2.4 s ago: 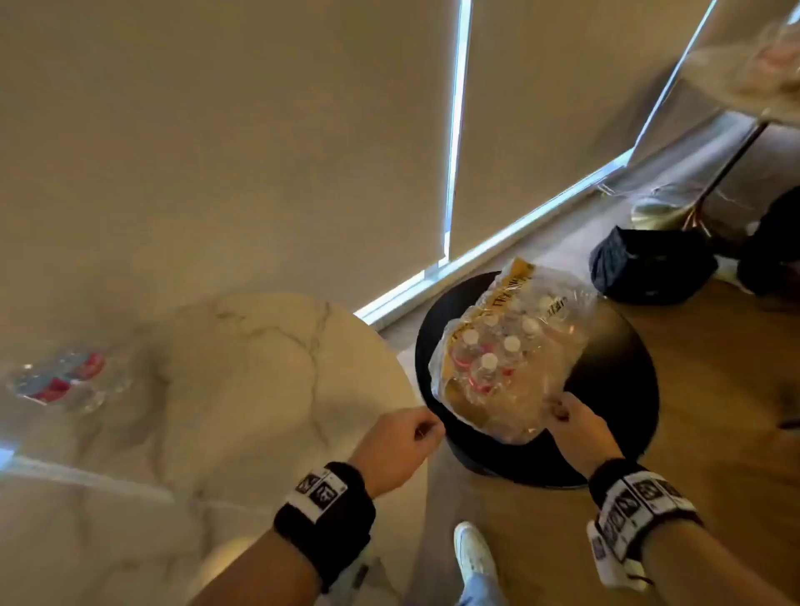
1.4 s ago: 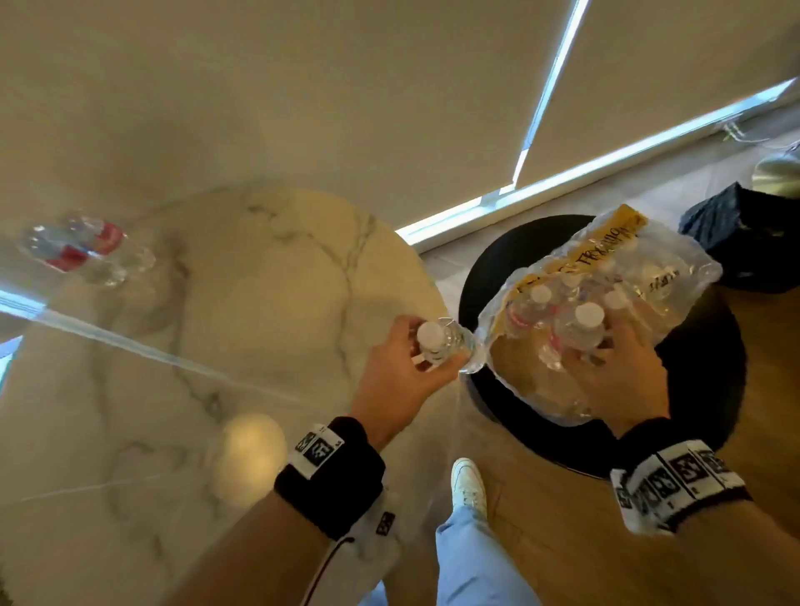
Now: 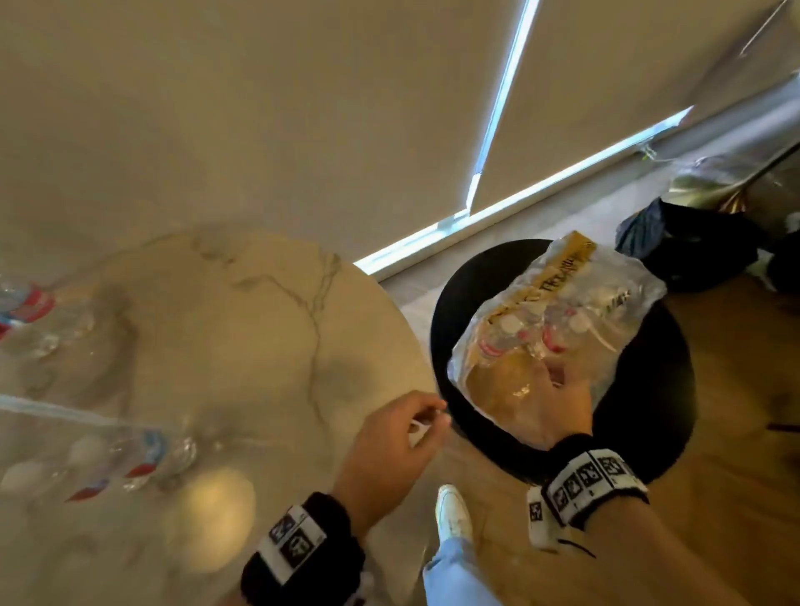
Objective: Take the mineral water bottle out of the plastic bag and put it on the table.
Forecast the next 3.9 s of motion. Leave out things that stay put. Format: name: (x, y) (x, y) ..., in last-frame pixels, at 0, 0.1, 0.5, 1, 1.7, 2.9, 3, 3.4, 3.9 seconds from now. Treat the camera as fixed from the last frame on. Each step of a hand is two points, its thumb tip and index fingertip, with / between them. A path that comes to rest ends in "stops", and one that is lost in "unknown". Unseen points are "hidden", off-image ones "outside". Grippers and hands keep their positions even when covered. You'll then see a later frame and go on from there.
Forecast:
small water bottle with red label: (500, 337) (500, 337) (505, 331) (376, 438) (80, 532) hidden hidden (85, 529) (85, 529)
small water bottle with red label: (565, 332) (565, 332) (567, 336) (429, 408) (146, 501) hidden hidden (153, 491) (153, 491)
small water bottle with red label: hidden hidden hidden (504, 348) hidden (539, 325) (539, 340) (474, 398) (123, 591)
small water bottle with red label: hidden hidden hidden (562, 340) hidden hidden (566, 333) (535, 380) (201, 528)
left hand: (444, 420)/(446, 411) (505, 382)/(505, 375) (530, 336)/(509, 322) (410, 445)/(373, 414) (118, 533)/(88, 516) (563, 329)/(551, 320) (561, 339)/(546, 317) (503, 411)/(470, 368) (178, 562)/(128, 548)
right hand: (535, 363)/(534, 366) (540, 352)/(549, 352) (543, 337)/(558, 328) (405, 428)/(425, 386) (136, 544)/(181, 457) unknown

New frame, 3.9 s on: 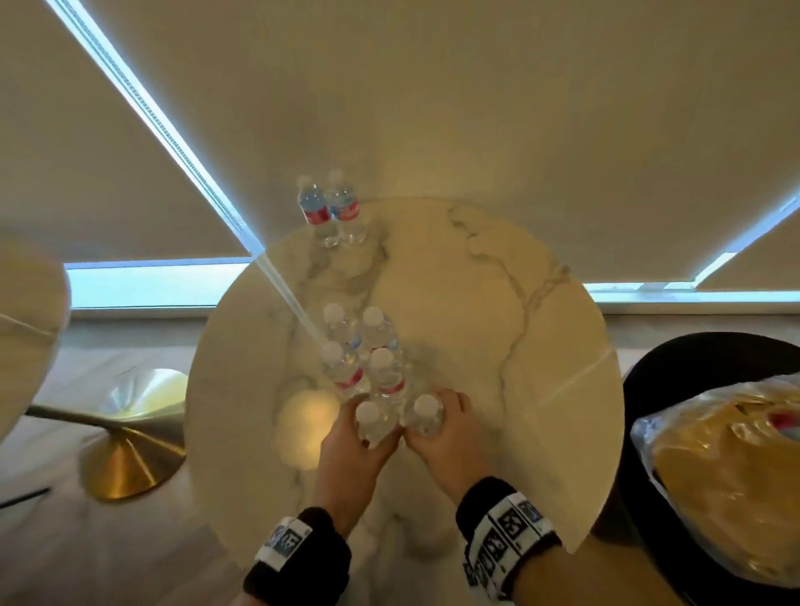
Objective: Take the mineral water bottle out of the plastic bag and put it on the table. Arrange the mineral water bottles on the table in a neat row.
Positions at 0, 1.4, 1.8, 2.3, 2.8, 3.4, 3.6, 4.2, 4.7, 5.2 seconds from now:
small water bottle with red label: (342, 329) (342, 329) (342, 329) (342, 329) (342, 329) (342, 329) (342, 329) (345, 325) (372, 278) (377, 202)
small water bottle with red label: (379, 332) (379, 332) (379, 332) (379, 332) (379, 332) (379, 332) (379, 332) (383, 326) (406, 249) (411, 202)
small water bottle with red label: (425, 414) hidden hidden (419, 398) stops
small water bottle with red label: hidden hidden (774, 450) (772, 494) (529, 414) (476, 422) stops
small water bottle with red label: hidden hidden outside outside (615, 419) (519, 410) stops
left hand: (403, 426)/(376, 396) outside/(790, 435) outside/(779, 447) outside (577, 433)/(544, 389) (495, 452)/(447, 405) (396, 430)/(392, 425) (333, 311)/(348, 288) (371, 249)/(368, 237) (375, 182)/(376, 172)
right hand: (401, 431)/(425, 395) outside outside outside (624, 446)/(627, 396) (518, 443)/(537, 367) (477, 374)/(489, 331) (368, 307)/(370, 295) (396, 224)/(400, 218) (407, 179)/(403, 172)

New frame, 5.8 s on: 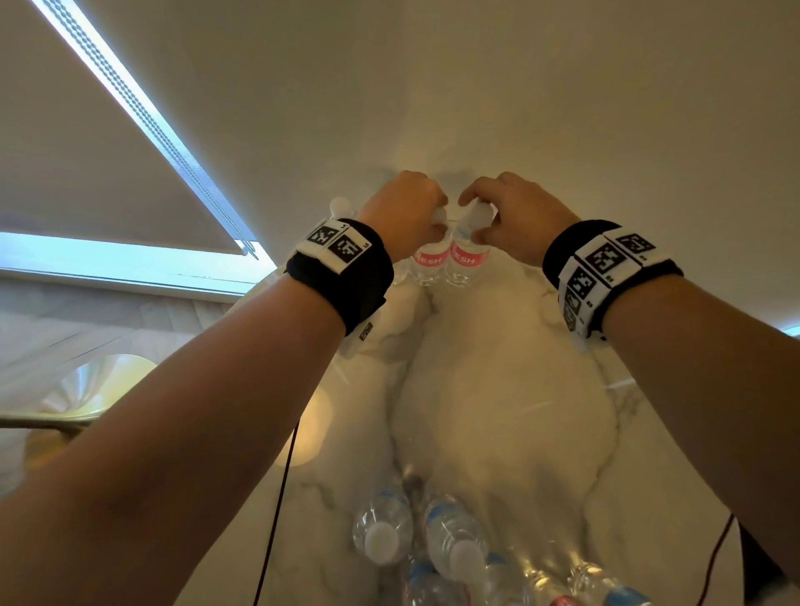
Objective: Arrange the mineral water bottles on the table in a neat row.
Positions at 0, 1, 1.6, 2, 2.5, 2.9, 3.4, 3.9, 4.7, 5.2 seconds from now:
small water bottle with red label: (431, 252) (432, 232) stops
small water bottle with red label: (382, 527) (379, 466) (347, 279) (346, 280) (344, 272) stops
small water bottle with red label: (454, 537) (437, 464) (390, 282) (387, 283) (387, 276) stops
small water bottle with red label: (431, 587) (431, 587) (431, 587) (431, 587) (431, 587) (427, 560) (427, 311) (429, 290) (423, 278) (423, 278)
small water bottle with red label: (502, 585) (502, 585) (502, 585) (502, 585) (502, 585) (483, 550) (468, 312) (469, 290) (479, 293) (479, 293)
small water bottle with red label: (550, 591) (550, 591) (550, 591) (550, 591) (550, 591) (550, 591) (550, 591) (550, 591) (550, 591) (536, 425)
small water bottle with red label: (610, 590) (610, 590) (610, 590) (610, 590) (610, 590) (610, 590) (610, 590) (610, 590) outside (584, 407)
left hand: (442, 223)/(435, 207) (374, 484)/(383, 440) (344, 255)/(345, 236) (348, 287)/(333, 226) outside/(445, 582) (446, 600)/(447, 548) (446, 303)/(442, 282) (445, 278)/(441, 249) outside (565, 438)/(570, 398)
right hand: (477, 237)/(466, 201) (438, 486)/(427, 454) (386, 263)/(376, 249) (382, 310)/(386, 258) outside (494, 589)/(484, 552) (484, 298)/(475, 284) (484, 284)/(473, 248) outside (631, 414)/(623, 393)

